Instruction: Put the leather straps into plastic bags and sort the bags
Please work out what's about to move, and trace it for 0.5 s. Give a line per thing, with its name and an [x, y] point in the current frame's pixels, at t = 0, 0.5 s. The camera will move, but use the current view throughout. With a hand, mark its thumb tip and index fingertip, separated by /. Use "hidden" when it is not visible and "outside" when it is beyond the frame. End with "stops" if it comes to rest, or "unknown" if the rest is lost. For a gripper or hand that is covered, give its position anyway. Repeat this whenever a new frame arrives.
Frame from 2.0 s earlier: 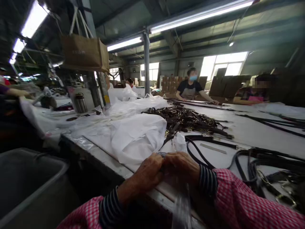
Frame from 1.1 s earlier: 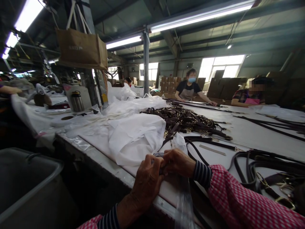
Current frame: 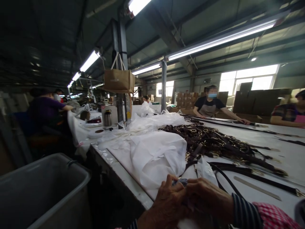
left hand: [192, 216]/[196, 192] [190, 204]/[188, 204]
right hand: [191, 199]/[188, 206] [193, 209]/[193, 213]

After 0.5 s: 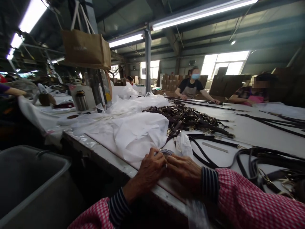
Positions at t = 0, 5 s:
coiled leather strap in clear plastic bag: [165, 155] [145, 127]
left hand: [168, 167]/[166, 167] [144, 128]/[144, 131]
right hand: [170, 169]/[169, 173] [190, 167]/[190, 169]

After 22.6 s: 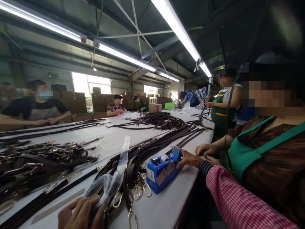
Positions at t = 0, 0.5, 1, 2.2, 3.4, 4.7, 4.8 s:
coiled leather strap in clear plastic bag: hidden hidden [103, 190] [100, 190] [92, 193] [94, 190] [92, 195]
blue tape dispenser: [163, 170] [167, 160] [165, 165] stops
piece of clear tape: hidden hidden hidden [186, 163] [99, 199] hidden hidden
right hand: [177, 166]/[174, 155] [175, 166]/[184, 161] [178, 155]/[181, 158] [187, 166]/[192, 169] [94, 199]/[109, 200] [101, 195]/[102, 192] [99, 201]/[88, 201]

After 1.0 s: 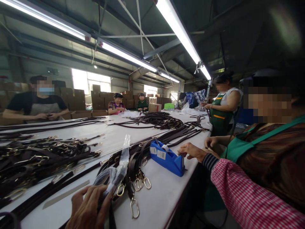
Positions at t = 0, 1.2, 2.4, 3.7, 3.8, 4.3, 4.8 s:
coiled leather strap in clear plastic bag: [108, 180] [105, 180] [99, 181] [102, 179] [100, 182] [87, 213] outside
piece of clear tape: hidden [184, 159] [106, 186] hidden hidden hidden hidden
left hand: [108, 195]/[109, 190] [109, 192]/[106, 189] [102, 193]/[103, 195] [100, 179]/[100, 190] [103, 184]/[103, 194] [94, 221]/[90, 218] outside
right hand: [177, 151]/[179, 155] [185, 162]/[189, 165] [101, 186]/[114, 188] [108, 183]/[108, 180] [107, 187]/[97, 187] [97, 212]/[90, 213] outside

